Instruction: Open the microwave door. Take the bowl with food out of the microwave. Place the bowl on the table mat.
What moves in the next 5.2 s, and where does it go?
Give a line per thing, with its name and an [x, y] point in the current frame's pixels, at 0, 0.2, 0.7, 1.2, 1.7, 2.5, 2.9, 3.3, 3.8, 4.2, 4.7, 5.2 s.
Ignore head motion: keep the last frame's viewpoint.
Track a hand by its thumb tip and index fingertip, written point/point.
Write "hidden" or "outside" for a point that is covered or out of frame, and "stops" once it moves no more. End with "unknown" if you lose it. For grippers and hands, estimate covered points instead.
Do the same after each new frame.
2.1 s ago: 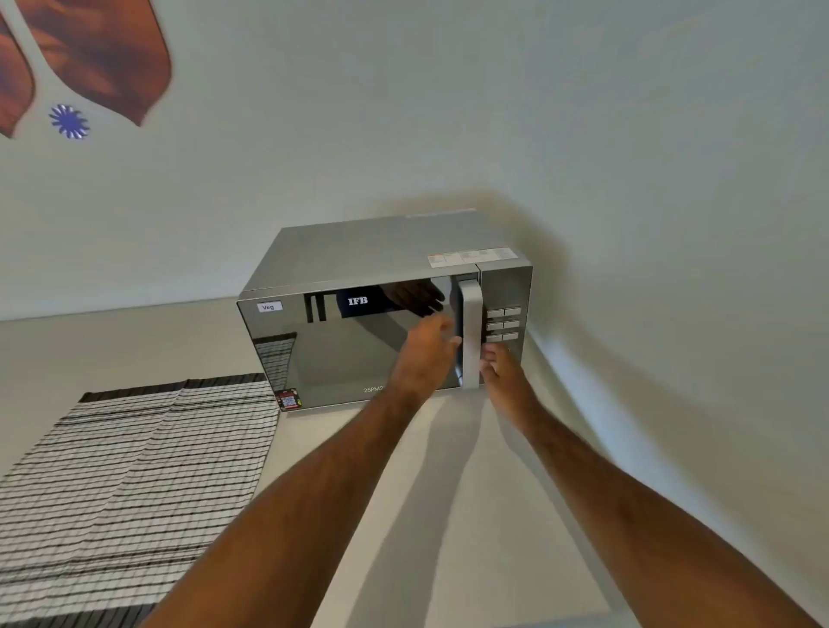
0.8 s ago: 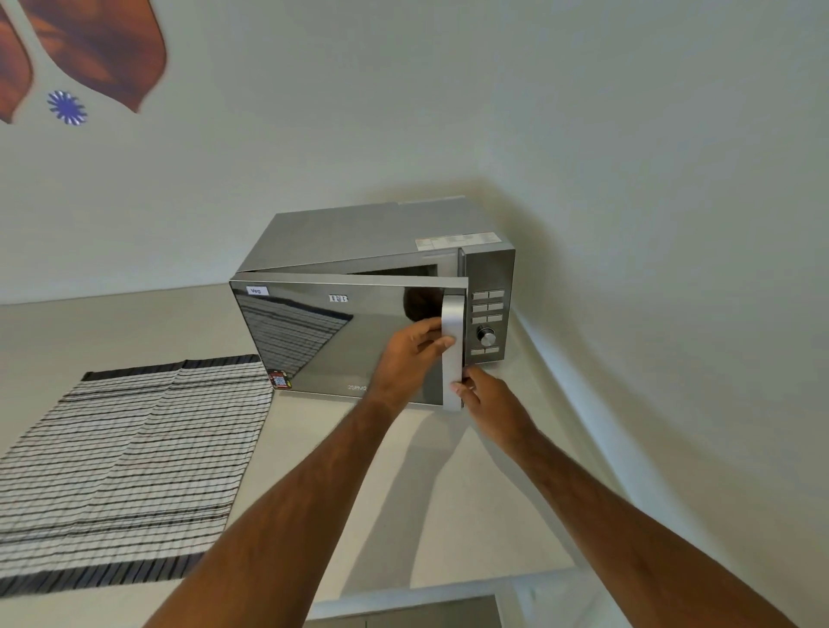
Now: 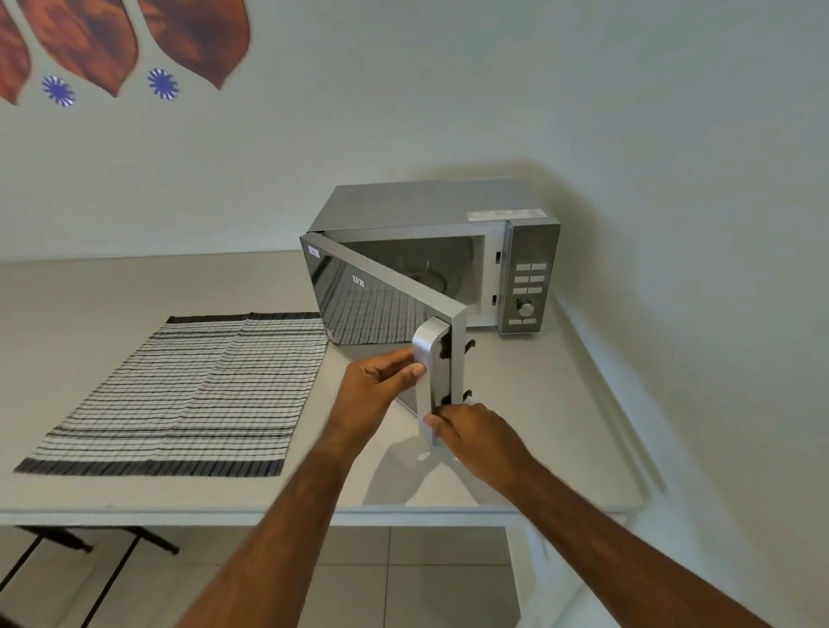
mirrored microwave door: [376, 324] [360, 326] [308, 354] [288, 359] [271, 353] stops
glass bowl with orange food: [414, 273] [414, 273] [414, 273] [414, 273] [414, 273] [414, 273] [414, 273] [408, 276] [409, 276] [411, 290] [426, 339] [402, 411]
left hand: [416, 370]/[421, 350] [371, 390]/[377, 370] [235, 412]/[254, 397] [166, 385]/[213, 396] [305, 313]/[307, 314] [403, 289]/[397, 290] [385, 263]/[381, 277] [388, 268]/[388, 279] [390, 270]/[395, 284] [390, 283]/[394, 297] [398, 328]/[405, 344] [363, 407]/[364, 397]
right hand: [428, 417]/[429, 426] [394, 443]/[403, 456] [410, 452]/[427, 479] [462, 430]/[475, 459] [475, 397]/[485, 414] [431, 296]/[433, 299] [426, 269]/[422, 275] [415, 258]/[421, 266] [430, 273]/[425, 270] [435, 292]/[434, 290] [455, 335]/[456, 334] [427, 392]/[435, 399]

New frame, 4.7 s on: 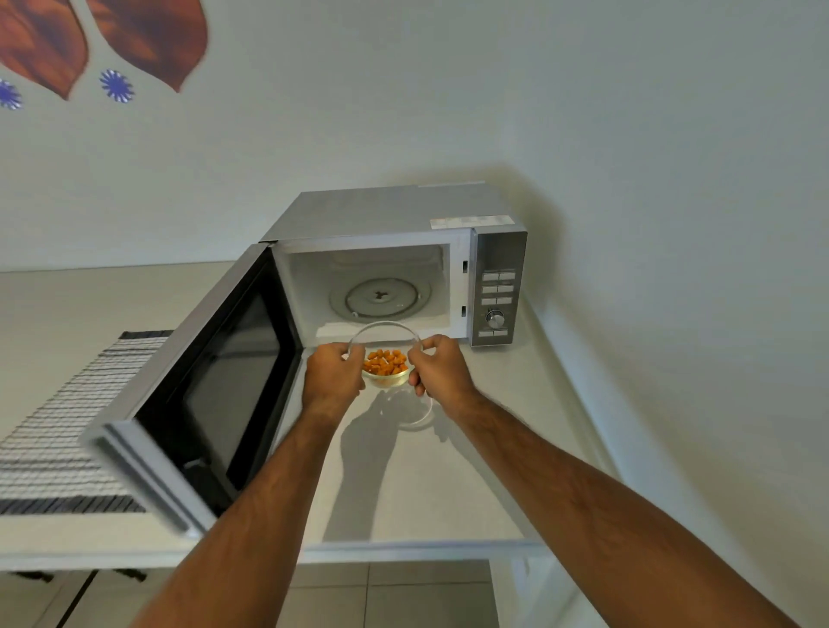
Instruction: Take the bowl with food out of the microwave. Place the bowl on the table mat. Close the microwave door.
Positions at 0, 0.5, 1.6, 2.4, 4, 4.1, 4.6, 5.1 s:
mirrored microwave door: [220, 378] [220, 378] [220, 378] [220, 378] [288, 365] [300, 361] [340, 336] [356, 330]
glass bowl with orange food: [385, 357] [351, 440] [52, 575] [105, 445] stops
left hand: [354, 346]/[362, 364] [304, 440]/[309, 427] outside/[24, 544] [65, 428]/[79, 454] [194, 435]/[222, 433] [222, 433]/[238, 432] [362, 395]/[374, 385] [426, 350]/[429, 344]
right hand: [415, 353]/[418, 351] [378, 420]/[386, 428] [67, 565]/[85, 564] [115, 435]/[132, 421] [174, 501]/[196, 489] [201, 497]/[218, 486] [347, 462]/[350, 490] [425, 407]/[426, 401]

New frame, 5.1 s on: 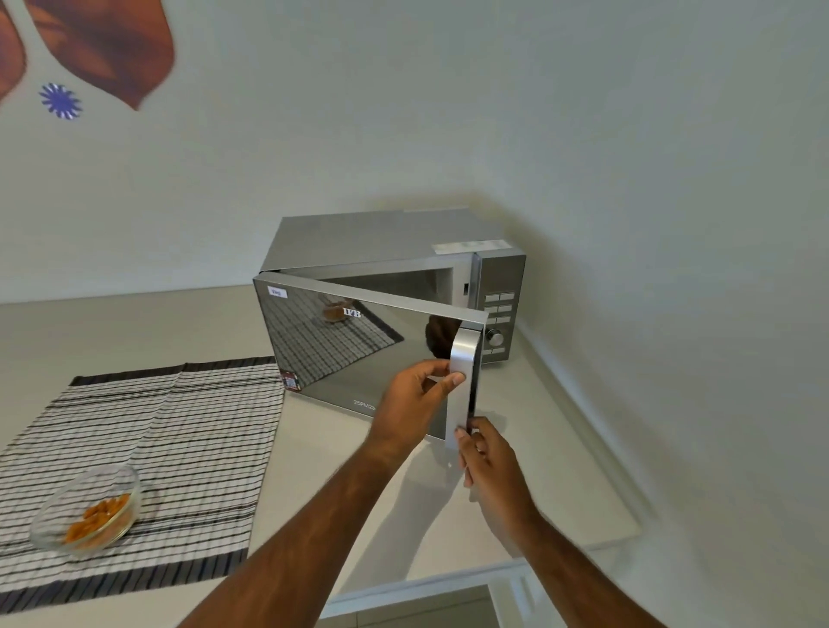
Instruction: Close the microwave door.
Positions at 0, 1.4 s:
mirrored microwave door: [365, 356] [368, 327]
left hand: [460, 372]/[456, 366] [473, 299]/[468, 296]
right hand: [458, 428]/[455, 422] [473, 342]/[468, 349]

